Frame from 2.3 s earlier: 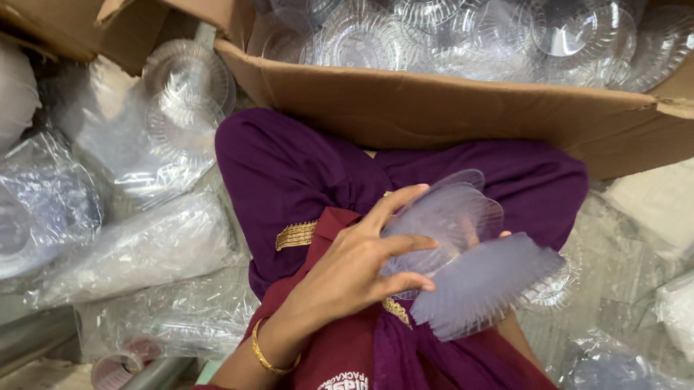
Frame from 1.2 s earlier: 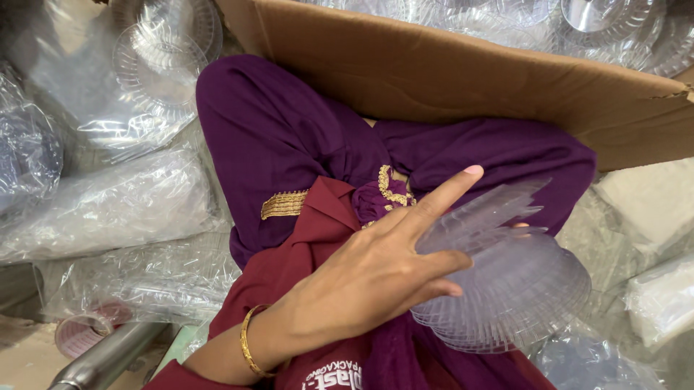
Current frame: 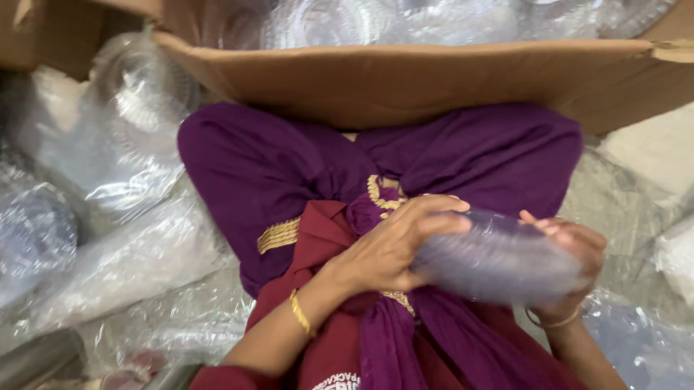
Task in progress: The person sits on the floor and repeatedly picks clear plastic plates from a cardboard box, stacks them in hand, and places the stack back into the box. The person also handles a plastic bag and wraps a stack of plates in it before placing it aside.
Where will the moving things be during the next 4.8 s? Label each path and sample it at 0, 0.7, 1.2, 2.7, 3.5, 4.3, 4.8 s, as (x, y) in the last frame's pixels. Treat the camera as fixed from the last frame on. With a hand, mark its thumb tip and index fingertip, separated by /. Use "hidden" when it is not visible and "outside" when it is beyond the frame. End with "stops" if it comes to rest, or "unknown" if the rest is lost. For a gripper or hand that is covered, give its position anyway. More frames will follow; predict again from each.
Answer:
stack of clear plastic plates: (497, 260) (500, 242) (394, 185) (380, 191) stops
clear plastic bag: hidden hidden hidden hidden (458, 196) (335, 173) (332, 166)
left hand: (438, 272)/(451, 215) (419, 242)/(447, 197) outside/(221, 373) (241, 367)/(246, 367) (389, 213)/(371, 202) (374, 264)/(387, 232) (291, 221)/(268, 160)
right hand: (504, 264)/(562, 222) (469, 270)/(505, 234) (403, 188)/(410, 159) (495, 199)/(500, 176) (492, 281)/(521, 236) (400, 219)/(396, 208) (397, 253)/(392, 225)

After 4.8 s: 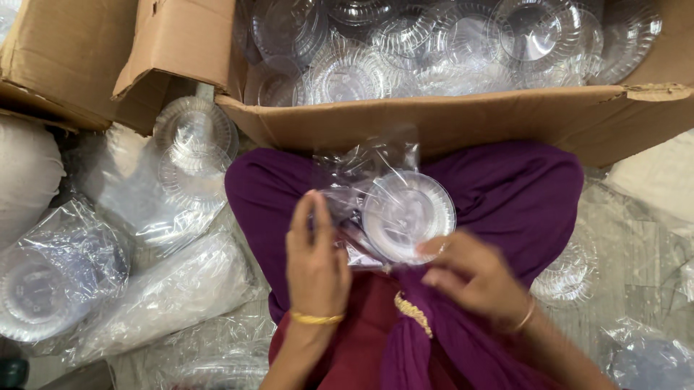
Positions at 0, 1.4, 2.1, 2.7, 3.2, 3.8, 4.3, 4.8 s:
stack of clear plastic plates: (409, 217) (454, 271) (463, 215) (416, 238) (460, 222) (436, 215) (445, 214) (439, 237)
clear plastic bag: (367, 195) (389, 162) (413, 162) (412, 236) (465, 219) (443, 215) (452, 215) (422, 233)
left hand: (331, 244)/(315, 190) (390, 247)/(422, 224) (412, 269)/(412, 264) (463, 287)/(480, 291) (406, 234)/(403, 241) (404, 240)/(427, 194) (398, 224)/(403, 206) (515, 298)/(543, 288)
right hand: (427, 275)/(421, 248) (472, 256)/(466, 204) (489, 223)/(491, 197) (481, 224)/(456, 226) (540, 212)/(533, 213) (506, 204)/(508, 209) (522, 210)/(527, 214) (461, 286)/(478, 264)

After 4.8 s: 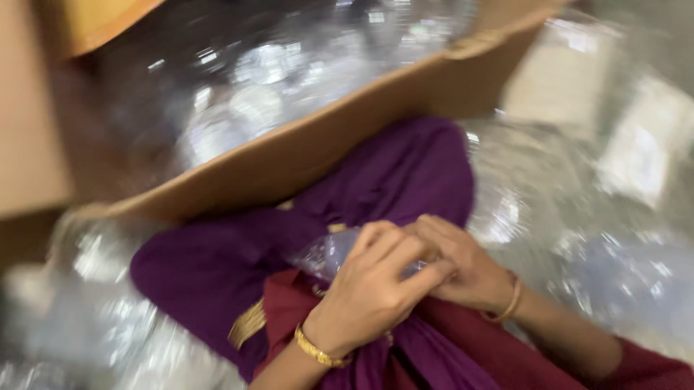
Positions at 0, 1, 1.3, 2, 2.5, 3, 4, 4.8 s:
stack of clear plastic plates: (352, 251) (611, 181) (576, 209) stops
clear plastic bag: (338, 253) (611, 181) (576, 209) stops
clear plastic bag: hidden hidden (523, 159) (524, 144) (375, 186) (332, 215) (368, 178) (358, 255)
left hand: (431, 284)/(447, 267) (361, 228)/(372, 219) (350, 229)/(360, 223) (359, 219)/(367, 216) (333, 236)/(338, 219) (323, 268)/(310, 255) (400, 258)/(399, 227) (348, 265)/(337, 255)
right hand: (400, 281)/(408, 254) (592, 206)/(639, 181) (550, 215)/(569, 181) (510, 121)/(511, 121) (386, 229)/(384, 213) (360, 272)/(354, 253) (365, 232)/(349, 209) (373, 288)/(351, 271)

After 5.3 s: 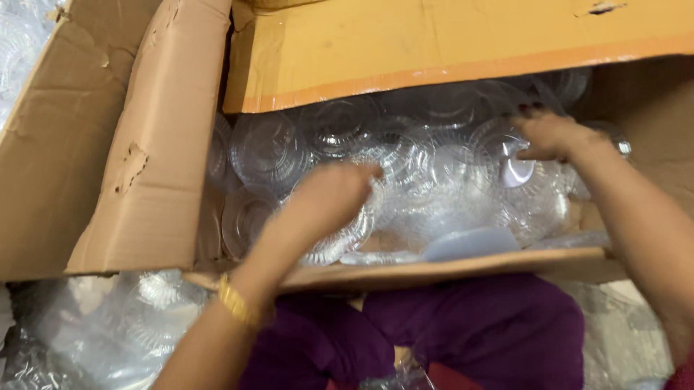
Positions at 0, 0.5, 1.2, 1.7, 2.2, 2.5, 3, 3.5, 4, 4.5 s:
clear plastic plate: hidden hidden (475, 183) (547, 167) (436, 343) (474, 356) (467, 350) (433, 349) (400, 356) (385, 344)
clear plastic plate: hidden hidden (334, 198) (340, 188) (402, 381) (391, 373) (355, 346) (387, 360) (400, 356) (385, 344)
left hand: (368, 187)/(379, 177) (361, 125)/(334, 107) (355, 186)/(361, 175) (345, 170)/(360, 156) (371, 330)/(370, 315) (348, 339)/(339, 334) (306, 333)/(314, 324) (308, 335)/(343, 318) (361, 350)/(348, 310) (313, 183)/(323, 144)
right hand: (498, 166)/(486, 109) (427, 197)/(412, 139) (500, 199)/(489, 187) (582, 168)/(578, 155) (488, 307)/(483, 277) (509, 324)/(496, 309) (524, 328)/(523, 313) (483, 320)/(481, 307) (435, 339)/(433, 307) (435, 339)/(440, 310)

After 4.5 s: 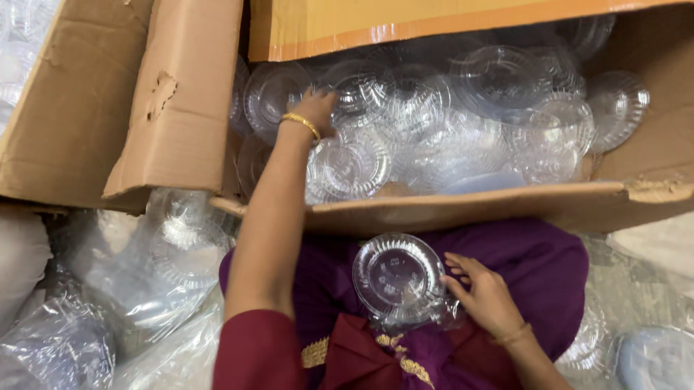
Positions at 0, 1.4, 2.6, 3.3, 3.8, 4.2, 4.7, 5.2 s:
clear plastic plate: (282, 103) (406, 284) (416, 294) stops
clear plastic plate: hidden (354, 175) (343, 162) (417, 265) (415, 294) stops
clear plastic plate: hidden hidden hidden (288, 108) (288, 108) (285, 100) (271, 292) (358, 327)
bunch of clear plastic plates: hidden hidden hidden hidden hidden hidden (590, 314) (609, 310)
left hand: (333, 129)/(344, 91) (349, 280)/(357, 293) (325, 173)/(328, 162) (354, 256)/(361, 235) (301, 113)/(316, 108) (302, 133)/(305, 130) (207, 269)/(200, 261) (308, 303)/(306, 296)
right hand: (444, 276)/(449, 251) (476, 294)/(461, 275) (491, 289)/(489, 265) (480, 289)/(463, 264) (480, 326)/(464, 323) (576, 270)/(557, 259) outside (641, 308)/(642, 309)

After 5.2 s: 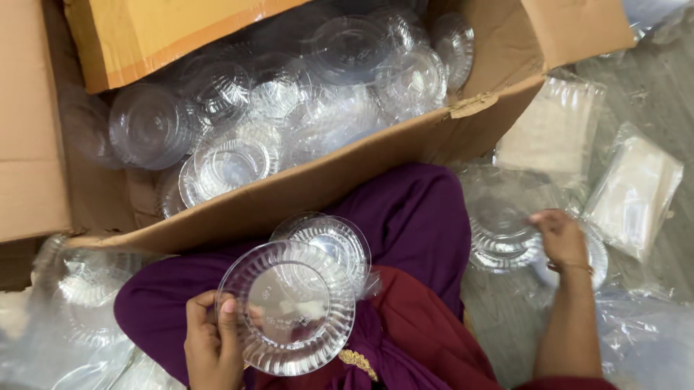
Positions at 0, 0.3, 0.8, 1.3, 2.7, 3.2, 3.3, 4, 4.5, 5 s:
clear plastic plate: (285, 308) (334, 273) (365, 244) (229, 259) (330, 245) (335, 248) (319, 253) stops
bunch of clear plastic plates: (501, 217) (559, 198) (430, 188) (295, 213) (331, 245) (335, 248) (319, 253) stops
clear plastic plate: hidden hidden hidden hidden (540, 208) (355, 236) (379, 201) (409, 209) (391, 230) (464, 191)
pair of clear plastic plates: hidden hidden hidden hidden (540, 208) (355, 236) (379, 201) (324, 244) (323, 243) (309, 249)
left hand: (229, 302)/(230, 298) (288, 269)/(287, 237) (352, 241)/(344, 251) (222, 276)/(225, 296) (294, 254)/(259, 223) (311, 247)/(302, 221) (276, 251)/(274, 224) (282, 248)/(280, 246) (282, 247)/(280, 248) (235, 255)/(258, 244)
right hand: (526, 206)/(528, 207) (623, 194)/(627, 197) (473, 195)/(476, 181) (331, 207)/(332, 196) (548, 214)/(554, 208) (379, 220)/(378, 204) (401, 195)/(401, 184) (430, 201)/(421, 196) (411, 217)/(402, 205) (481, 190)/(478, 182)

